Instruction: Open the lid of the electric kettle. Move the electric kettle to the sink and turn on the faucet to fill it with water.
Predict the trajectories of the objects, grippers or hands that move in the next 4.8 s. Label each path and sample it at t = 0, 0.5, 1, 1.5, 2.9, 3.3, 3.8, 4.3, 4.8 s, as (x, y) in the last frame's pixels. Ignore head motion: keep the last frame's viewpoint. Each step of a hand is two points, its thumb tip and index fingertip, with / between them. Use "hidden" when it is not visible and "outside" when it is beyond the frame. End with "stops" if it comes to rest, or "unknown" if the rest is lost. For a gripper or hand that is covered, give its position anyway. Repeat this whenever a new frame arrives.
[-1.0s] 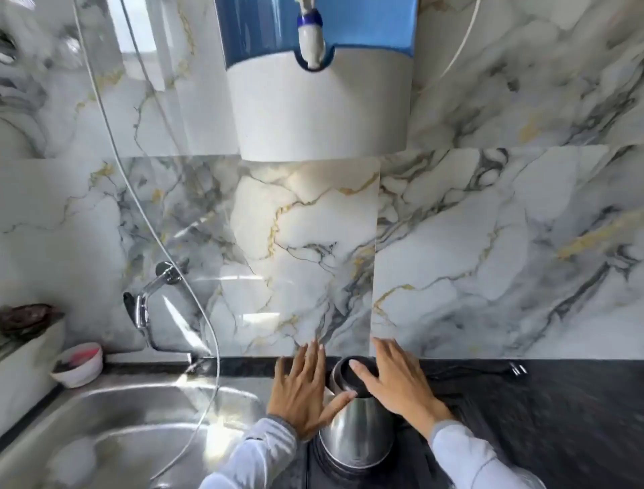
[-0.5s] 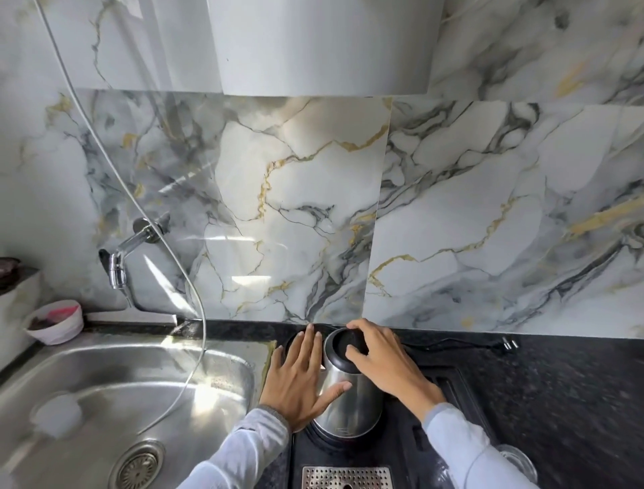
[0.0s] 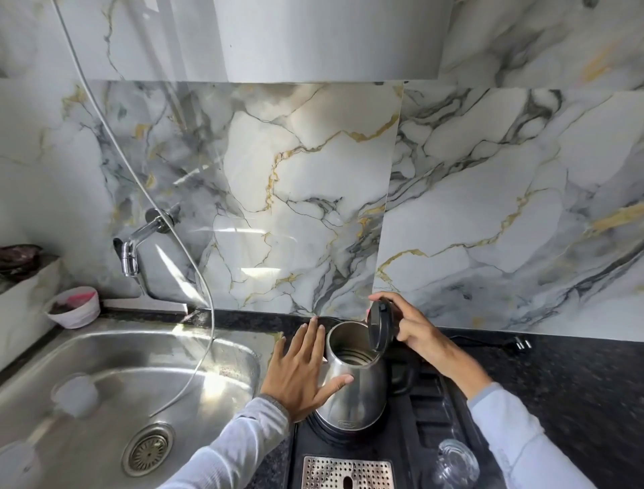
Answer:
steel electric kettle with black lid: (354, 381) (356, 379) (352, 373) (227, 356) (113, 320) (112, 317) (114, 319) (114, 320) (106, 316)
left hand: (350, 375)/(319, 327) (352, 375)/(320, 329) (349, 369)/(314, 328) (220, 350)/(198, 314) (133, 262)/(126, 274) (111, 312)/(115, 283) (113, 316)/(112, 283) (113, 317)/(114, 285) (119, 259)/(131, 253)
right hand: (396, 340)/(367, 304) (367, 348)/(381, 337) (360, 337)/(379, 337) (251, 315)/(273, 311) (142, 294)/(165, 293) (137, 292)/(163, 293) (140, 294)/(164, 294) (142, 295)/(165, 294) (134, 288)/(162, 292)

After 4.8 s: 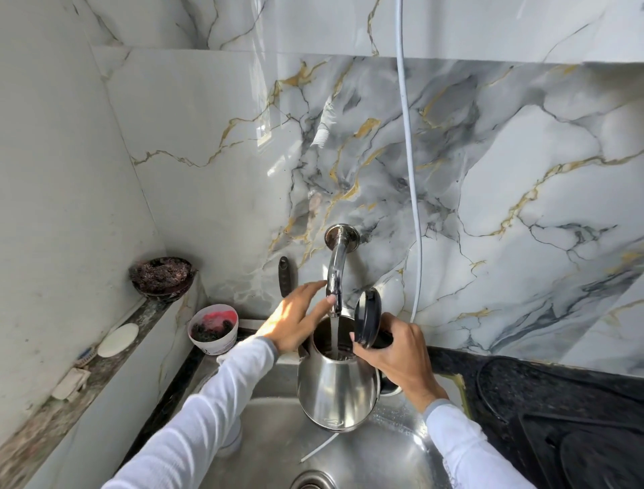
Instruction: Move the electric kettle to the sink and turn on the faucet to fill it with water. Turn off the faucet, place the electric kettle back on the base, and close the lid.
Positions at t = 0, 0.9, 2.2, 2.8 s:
steel electric kettle with black lid: (338, 378) (390, 419) outside outside
left hand: (334, 297)/(327, 284) (381, 432)/(339, 350) outside/(633, 406) outside
right hand: (353, 337)/(373, 338) (402, 375)/(428, 372) outside outside

